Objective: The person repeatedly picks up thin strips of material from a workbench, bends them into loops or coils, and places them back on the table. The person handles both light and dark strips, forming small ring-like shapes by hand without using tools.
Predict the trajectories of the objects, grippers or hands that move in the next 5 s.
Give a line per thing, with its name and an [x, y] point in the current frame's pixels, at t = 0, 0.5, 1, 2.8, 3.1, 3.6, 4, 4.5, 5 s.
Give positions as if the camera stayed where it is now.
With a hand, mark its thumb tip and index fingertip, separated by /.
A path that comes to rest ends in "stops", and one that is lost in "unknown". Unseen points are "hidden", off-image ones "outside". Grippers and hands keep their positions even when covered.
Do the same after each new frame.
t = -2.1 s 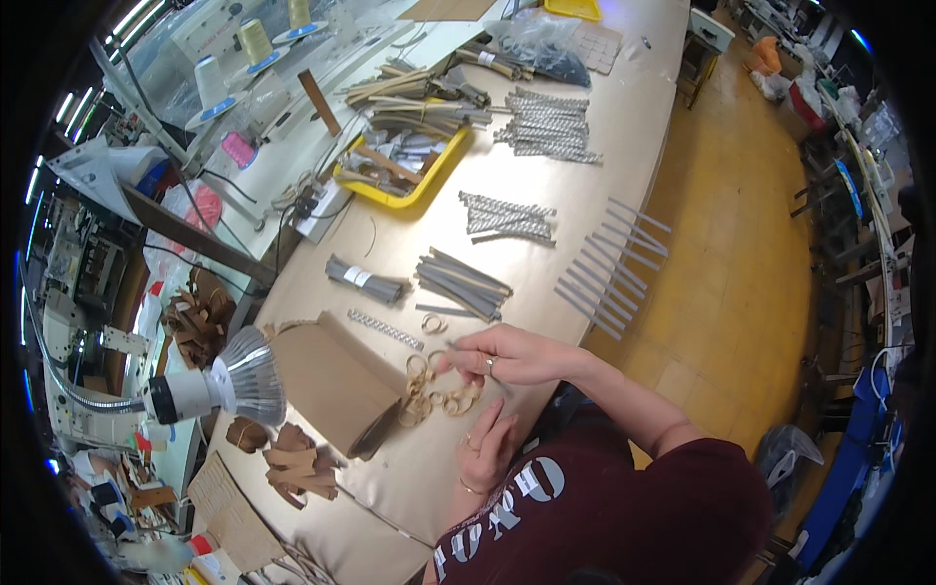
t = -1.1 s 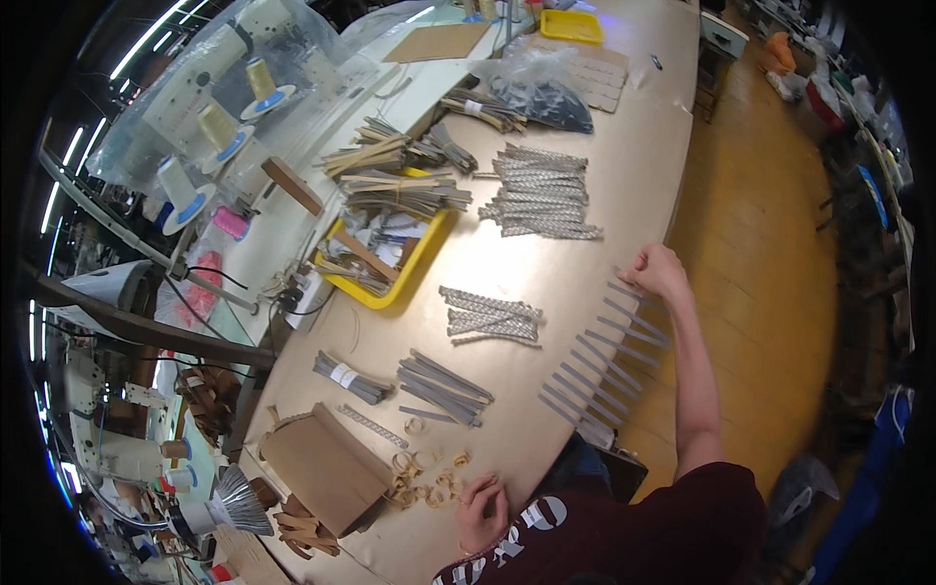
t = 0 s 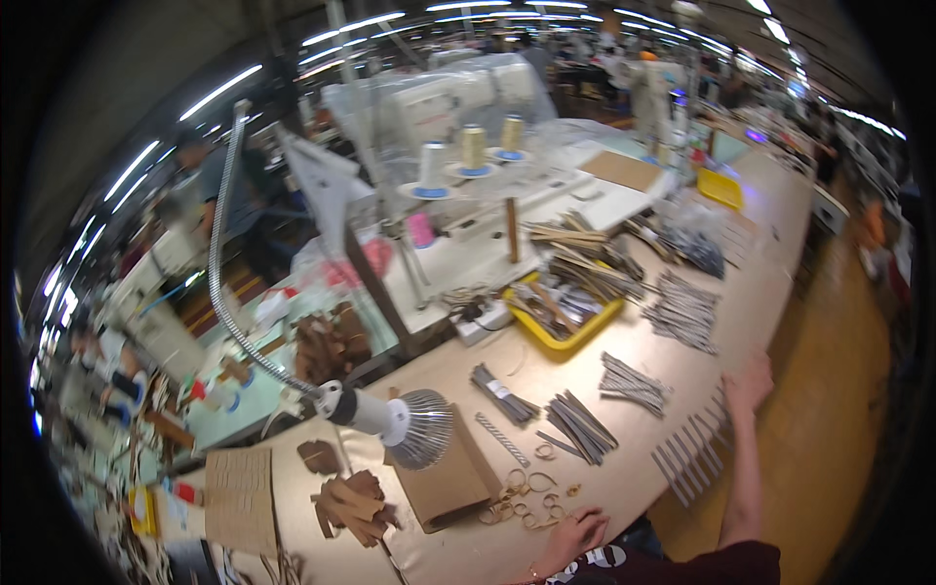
thin gray strip: hidden hidden [592, 412] [594, 418] [556, 448] [545, 454] [548, 454] [554, 461] [552, 467]
left hand: [602, 525]/[603, 519] [603, 527]/[604, 521] [603, 528]/[606, 522] [535, 442]/[528, 430] [535, 430]/[538, 412] [533, 475]/[538, 439] [536, 475]/[548, 442] [542, 477]/[550, 444] [549, 486]/[552, 452]
right hand: [726, 375]/[760, 344] [618, 410]/[625, 404] [611, 434]/[619, 428] [607, 460]/[605, 467] [597, 484]/[597, 490] [567, 477]/[560, 474] [561, 473]/[556, 471] stops

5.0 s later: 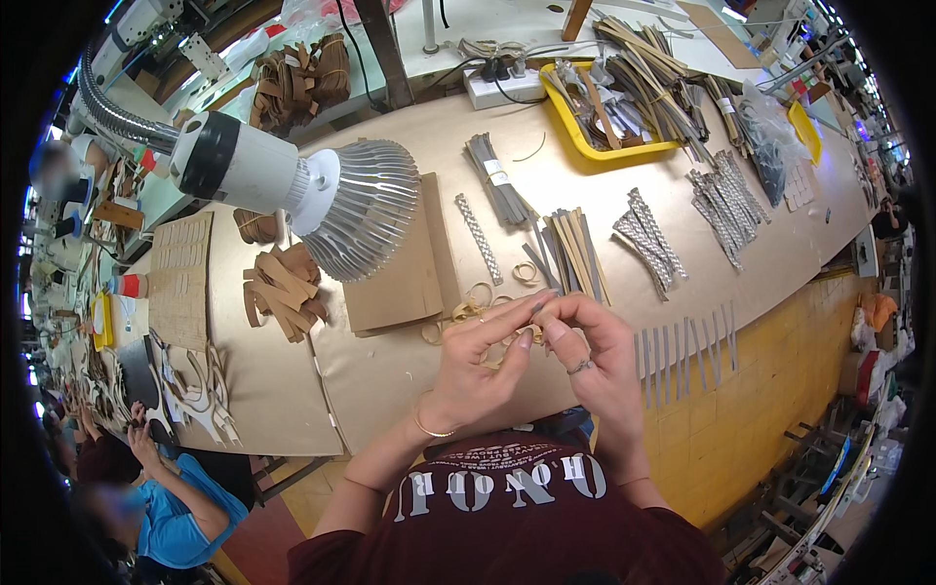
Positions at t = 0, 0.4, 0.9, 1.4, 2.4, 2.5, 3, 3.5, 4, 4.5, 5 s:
thin gray strip: [537, 314] [544, 317] [542, 320] [526, 320] [647, 394] [703, 404] [737, 323] [726, 320] [742, 324] stops
thin gray strip: hidden hidden hidden hidden hidden hidden hidden hidden hidden [582, 243] [555, 273]
tan backing paper strip: hidden hidden hidden [523, 320] [467, 314] [467, 315] [489, 339] [482, 343] [494, 345] hidden hidden
left hand: [522, 336]/[544, 293] [515, 333]/[541, 296] [515, 336]/[537, 296] [517, 328]/[516, 301] [452, 295]/[466, 295] [462, 310]/[472, 311] [489, 357]/[494, 351] [481, 361]/[487, 353] [503, 368]/[500, 355] [507, 366]/[514, 357] [549, 288]/[546, 265]
right hand: [547, 323]/[539, 323] [552, 331]/[541, 325] [550, 334]/[541, 326] [533, 336]/[533, 322] [678, 412]/[675, 400] [731, 379]/[727, 369] [739, 311]/[747, 302] [726, 304]/[746, 312] [671, 276]/[676, 274] [587, 258]/[593, 263] [579, 302]/[583, 301]

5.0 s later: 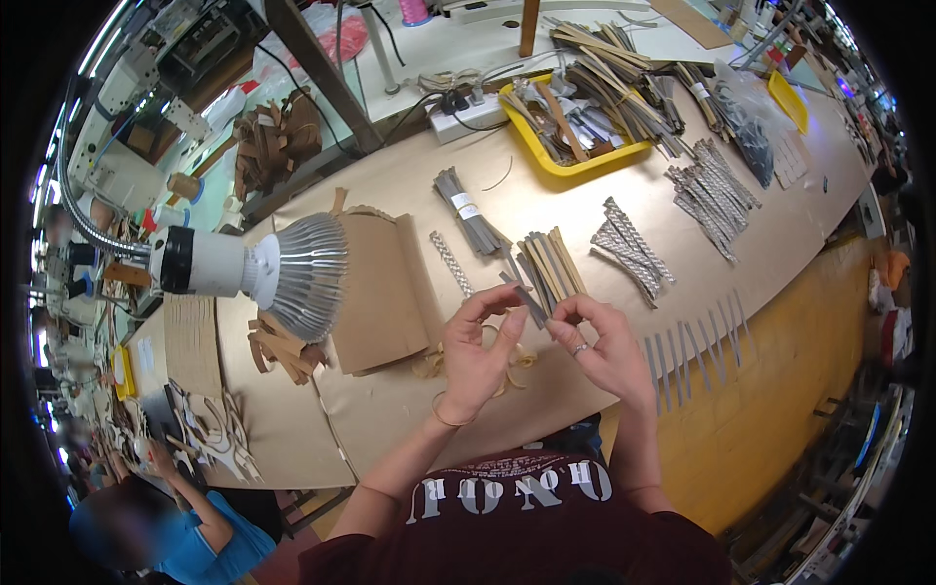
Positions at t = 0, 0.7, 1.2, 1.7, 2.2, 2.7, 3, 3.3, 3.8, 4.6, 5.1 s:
thin gray strip: [526, 300] [497, 309] [503, 314] [509, 314] [524, 332] [512, 346] [511, 355] [507, 358] [749, 325] [743, 309] hidden
tan backing paper strip: hidden hidden hidden hidden [519, 350] [499, 334] [500, 337] [494, 336] [461, 337] [473, 365] [446, 347]
left hand: [521, 316]/[516, 294] [509, 345]/[514, 335] [515, 351]/[520, 335] [515, 348]/[519, 332] [516, 346]/[521, 332] [493, 328]/[496, 321] [481, 321]/[504, 334] [473, 321]/[493, 328] [440, 322]/[456, 326] [469, 357]/[480, 364] [441, 357]/[436, 349]
right hand: [553, 326]/[559, 323] [532, 361]/[530, 352] [535, 356]/[532, 348] [535, 355]/[532, 346] [534, 348]/[535, 339] [526, 369]/[528, 352] [526, 366]/[523, 324] [522, 390]/[526, 375] [751, 319]/[749, 306] [746, 294]/[773, 301] [582, 293]/[591, 292]

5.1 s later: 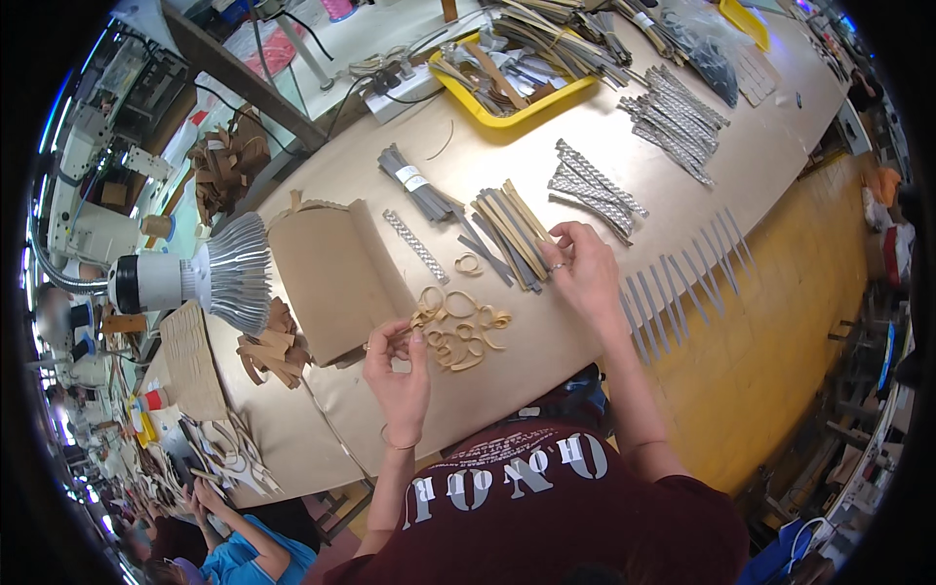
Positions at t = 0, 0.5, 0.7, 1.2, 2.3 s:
gray strip with tan backing: [529, 214] [535, 216] [537, 208] [456, 295] [433, 302]
left hand: [415, 334]/[409, 327] [459, 328]/[460, 318] [478, 324]/[478, 314] [445, 292]/[435, 263] [473, 323]/[481, 297]
right hand: [550, 243]/[560, 240] [559, 241]/[559, 245] [566, 231]/[566, 232] [506, 301]/[509, 296] [498, 330]/[494, 326]

